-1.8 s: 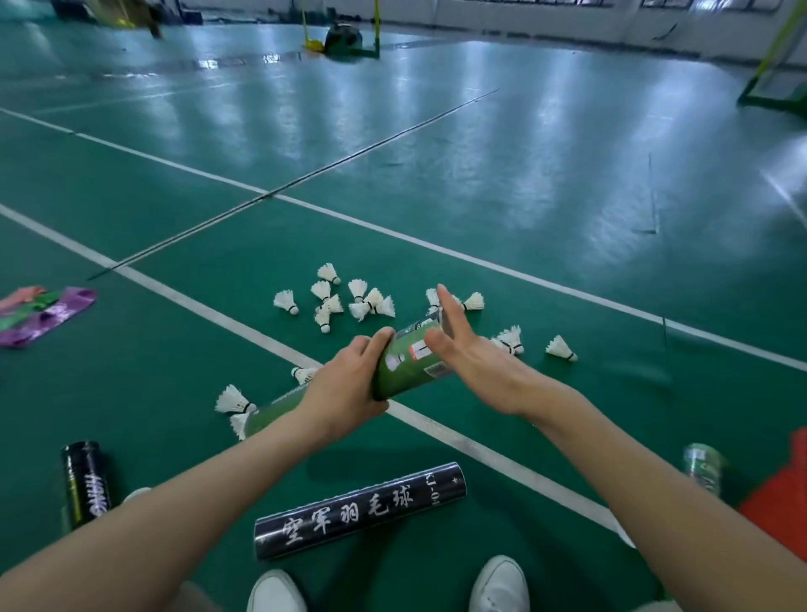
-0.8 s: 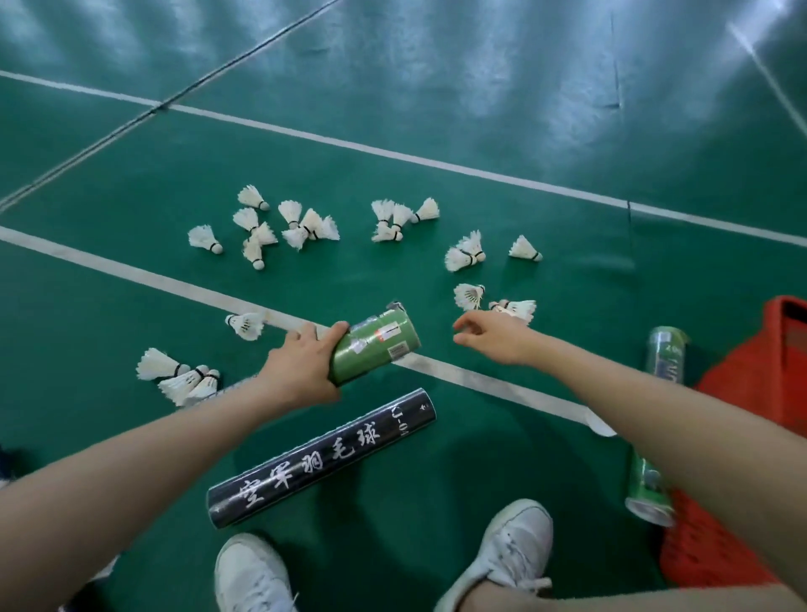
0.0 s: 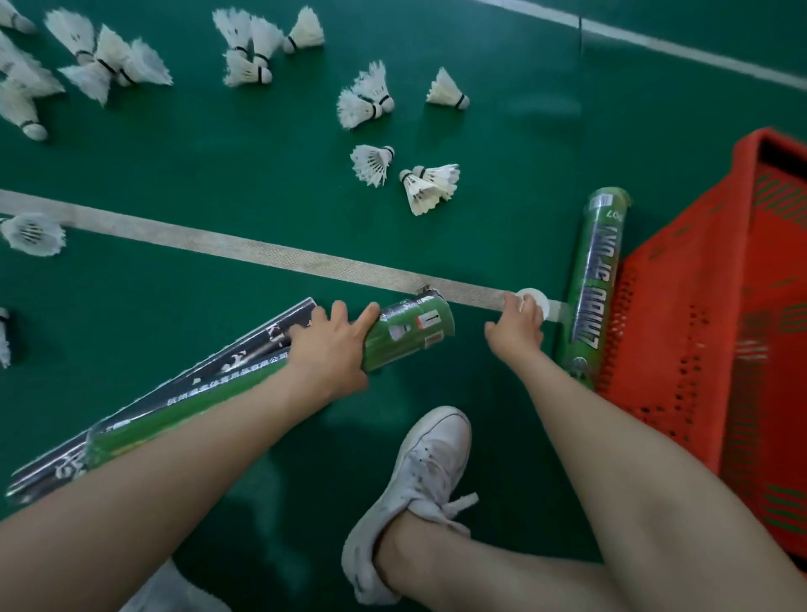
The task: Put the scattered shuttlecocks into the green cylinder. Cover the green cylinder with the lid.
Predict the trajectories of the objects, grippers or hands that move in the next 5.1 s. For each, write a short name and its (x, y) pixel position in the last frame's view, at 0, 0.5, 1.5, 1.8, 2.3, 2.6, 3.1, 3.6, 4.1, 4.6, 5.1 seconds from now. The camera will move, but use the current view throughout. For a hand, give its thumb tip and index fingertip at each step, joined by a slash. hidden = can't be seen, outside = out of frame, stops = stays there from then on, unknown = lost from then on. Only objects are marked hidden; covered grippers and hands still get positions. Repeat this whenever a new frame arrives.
green shuttlecock tube with torn rim: (271, 382) (254, 389) outside outside outside outside outside (5, 417) (226, 423) (288, 405) (309, 385)
black tube with Chinese lettering: (170, 391) (170, 391) (170, 391) (170, 391) (170, 391) (170, 391) (170, 391) (170, 391) (170, 391) (182, 385) (254, 377)
white round lid: (533, 304) (493, 309) hidden hidden hidden hidden hidden hidden hidden hidden hidden
left hand: (367, 373)/(374, 298) (342, 379)/(340, 301) outside outside outside outside outside (50, 491)/(5, 317) (256, 458)/(230, 367) (209, 381)/(192, 354) (272, 351)/(242, 341)
right hand: (493, 324)/(508, 295) (489, 324)/(491, 298) outside unknown

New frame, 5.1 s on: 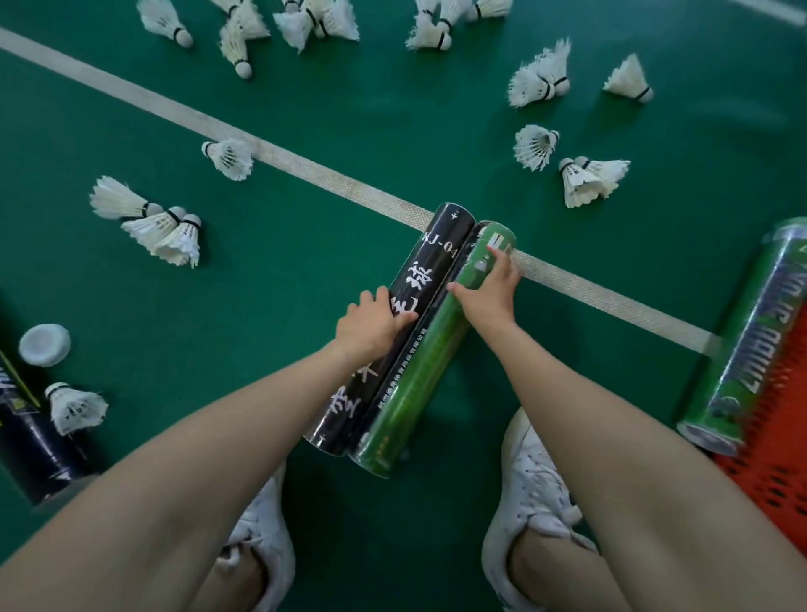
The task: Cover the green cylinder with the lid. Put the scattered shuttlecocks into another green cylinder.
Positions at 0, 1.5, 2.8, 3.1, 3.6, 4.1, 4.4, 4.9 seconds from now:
green shuttlecock tube with torn rim: (431, 350) (446, 333) stops
black tube with Chinese lettering: (391, 328) (408, 298) stops
green Zhibo Sport tube: (750, 338) (750, 338) (414, 151) (399, 181) (359, 198) (350, 213) (361, 192) (361, 183)
white shuttlecock: (577, 183) (577, 183) (577, 183) (572, 173) (547, 144) hidden hidden hidden
white shuttlecock: (536, 146) (536, 146) (536, 146) (536, 146) (536, 146) (536, 146) (536, 146) (531, 116)
left hand: (413, 309)/(382, 293) (673, 279)/(662, 261) (484, 118)/(461, 45) (452, 187)/(452, 125) (424, 200)/(422, 130) (410, 216)/(409, 147) (429, 185)/(422, 123) (424, 174)/(417, 113)
right hand: (449, 283)/(490, 246) (737, 287)/(772, 261) (513, 181)/(529, 151) (556, 182)/(577, 165) (556, 152)/(553, 143) (511, 113)/(499, 122) (532, 137)/(530, 108) (546, 128)/(534, 107)

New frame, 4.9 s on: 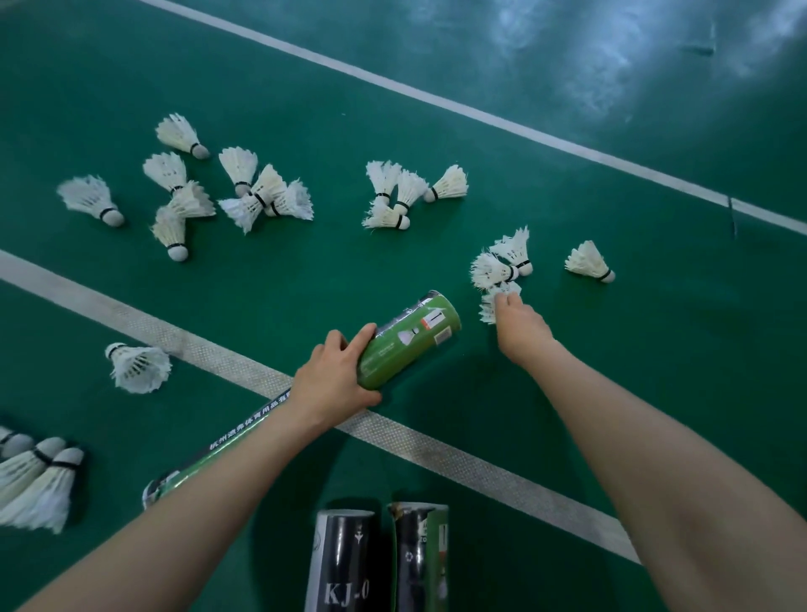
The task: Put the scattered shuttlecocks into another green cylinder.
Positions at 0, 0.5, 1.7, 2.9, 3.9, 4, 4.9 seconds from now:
green shuttlecock tube with torn rim: (421, 562) (421, 562) outside (386, 448) (390, 380) stops
black tube with Chinese lettering: (340, 565) (340, 565) (340, 565) (314, 484) (314, 404) stops
green Zhibo Sport tube: (305, 399) (274, 440) outside (282, 370) (250, 334) (256, 312) (193, 312)
white shuttlecock: (498, 302) (432, 316) hidden hidden hidden hidden hidden
white shuttlecock: (385, 217) (385, 217) (385, 217) (385, 217) (385, 217) (385, 217) (311, 182)
left hand: (383, 389)/(373, 318) (354, 426)/(345, 344) (348, 573)/(317, 495) (330, 344)/(322, 307) (320, 302)/(288, 257) (324, 280)/(290, 239) (268, 305)/(230, 232)
right hand: (518, 326)/(502, 299) (442, 327)/(437, 317) (380, 562)/(450, 488) (370, 302)/(412, 291) (388, 251)/(393, 224) (391, 236)/(376, 205) (321, 176)/(316, 180)

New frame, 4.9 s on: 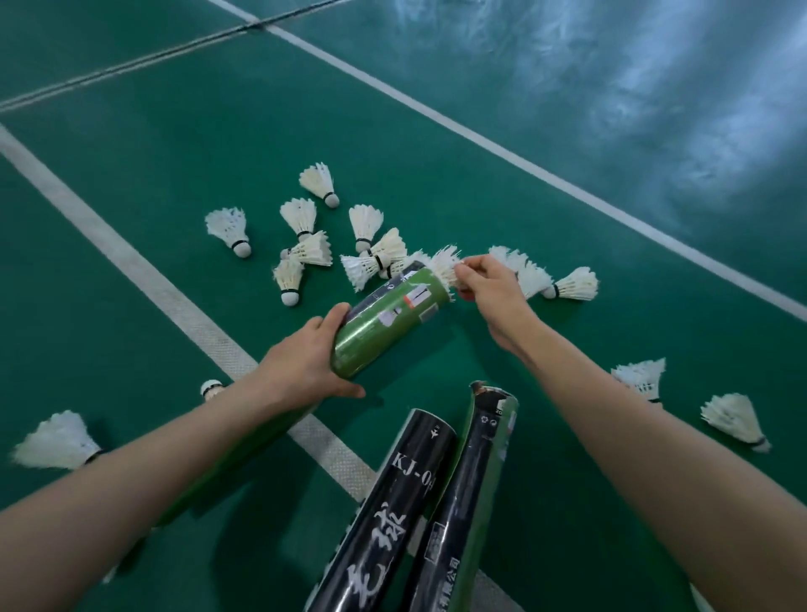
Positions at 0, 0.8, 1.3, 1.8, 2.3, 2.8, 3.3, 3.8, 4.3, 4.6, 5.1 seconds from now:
green Zhibo Sport tube: (303, 394) (363, 374) (351, 387) (296, 411) (293, 416) (336, 393) (344, 398) (338, 413) (273, 435) (273, 438) (263, 455)
white shuttlecock: (532, 279) (532, 279) (525, 301) (446, 267) hidden hidden hidden hidden hidden hidden hidden
white shuttlecock: (506, 260) (506, 260) (506, 260) (506, 260) (506, 260) (504, 263) (502, 266) (476, 276) hidden hidden hidden
white shuttlecock: (406, 265) (406, 265) (406, 265) (406, 265) (406, 265) (406, 265) (406, 265) (406, 265) (406, 265) (409, 275) (413, 291)
left hand: (371, 393)/(351, 303) (421, 375)/(400, 296) (414, 389)/(388, 309) (377, 401)/(346, 311) (373, 409)/(349, 316) (412, 379)/(384, 303) (420, 379)/(391, 317) (415, 396)/(391, 327) (360, 413)/(338, 334) (357, 392)/(326, 327) (347, 408)/(313, 346)
right hand: (457, 266)/(452, 270) (527, 269)/(540, 254) (538, 285)/(546, 270) (459, 254)/(454, 241) (432, 272)/(420, 262) (498, 231)/(477, 243) (486, 281)/(489, 269) (481, 269)/(485, 241) (410, 246)/(406, 251) (403, 234)/(385, 258) (415, 279)/(413, 284)

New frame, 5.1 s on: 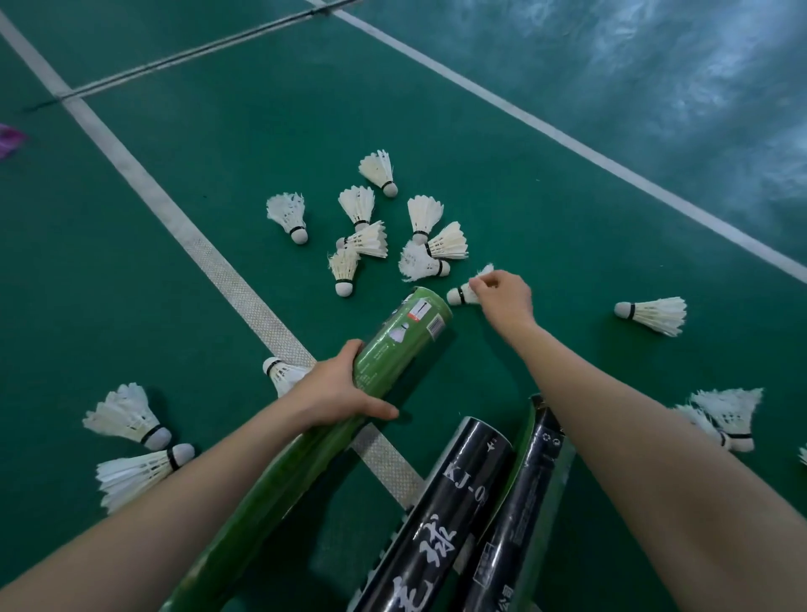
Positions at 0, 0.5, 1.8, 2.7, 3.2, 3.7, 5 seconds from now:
green Zhibo Sport tube: (313, 448) (335, 442) (306, 461) (366, 446) (432, 412) (496, 384) (275, 447)
white shuttlecock: (470, 290) (486, 283) hidden hidden hidden hidden hidden
white shuttlecock: (422, 264) (422, 264) (480, 272) hidden hidden hidden hidden
left hand: (400, 410)/(366, 341) (422, 424)/(403, 338) (398, 433)/(374, 354) (459, 427)/(434, 345) (520, 405)/(493, 327) (564, 398)/(545, 320) (375, 425)/(350, 326)
right hand: (476, 278)/(473, 283) (502, 269)/(485, 256) (493, 267)/(499, 280) (522, 268)/(507, 270) (583, 272)/(572, 262) (699, 297)/(673, 300) (426, 257)/(428, 239)

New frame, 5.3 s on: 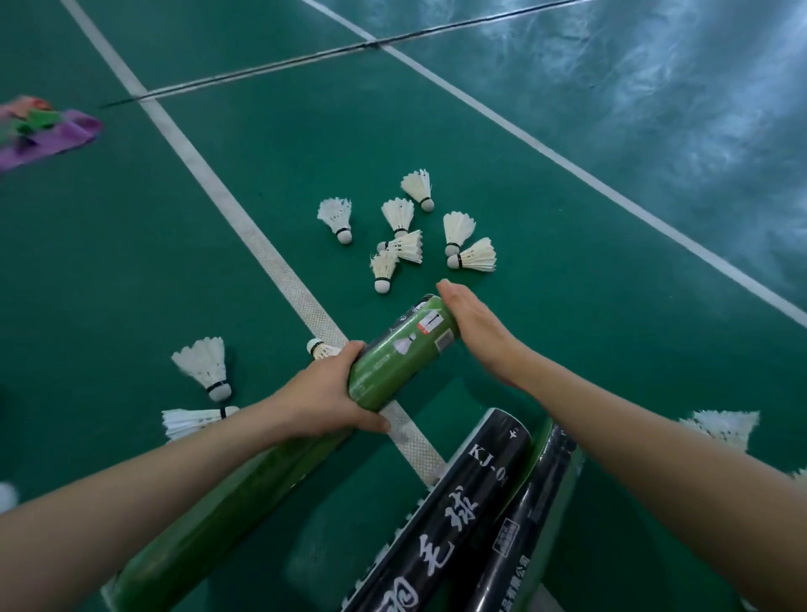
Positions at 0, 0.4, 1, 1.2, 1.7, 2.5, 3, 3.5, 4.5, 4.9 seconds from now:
green Zhibo Sport tube: (288, 452) (213, 483) (200, 513) (219, 495) (236, 484) (80, 562) (185, 460) (250, 403) (316, 409) (333, 411)
white shuttlecock: (323, 351) (323, 351) (380, 319) (389, 321) hidden hidden hidden hidden hidden hidden
left hand: (392, 423)/(376, 346) (322, 417)/(285, 356) (305, 442)/(273, 383) (325, 454)/(303, 378) (340, 451)/(322, 377) (219, 484)/(186, 402) (296, 402)/(265, 341) (330, 356)/(299, 312) (404, 393)/(386, 314) (419, 393)/(400, 322)
right hand: (441, 281)/(430, 287) (376, 346)/(378, 333) (390, 314)/(383, 303) (396, 312)/(386, 295) (383, 277)/(376, 287) (229, 324)/(255, 298) (356, 314)/(357, 309) (381, 280)/(382, 243) (478, 230)/(449, 245) (472, 248)/(454, 261)

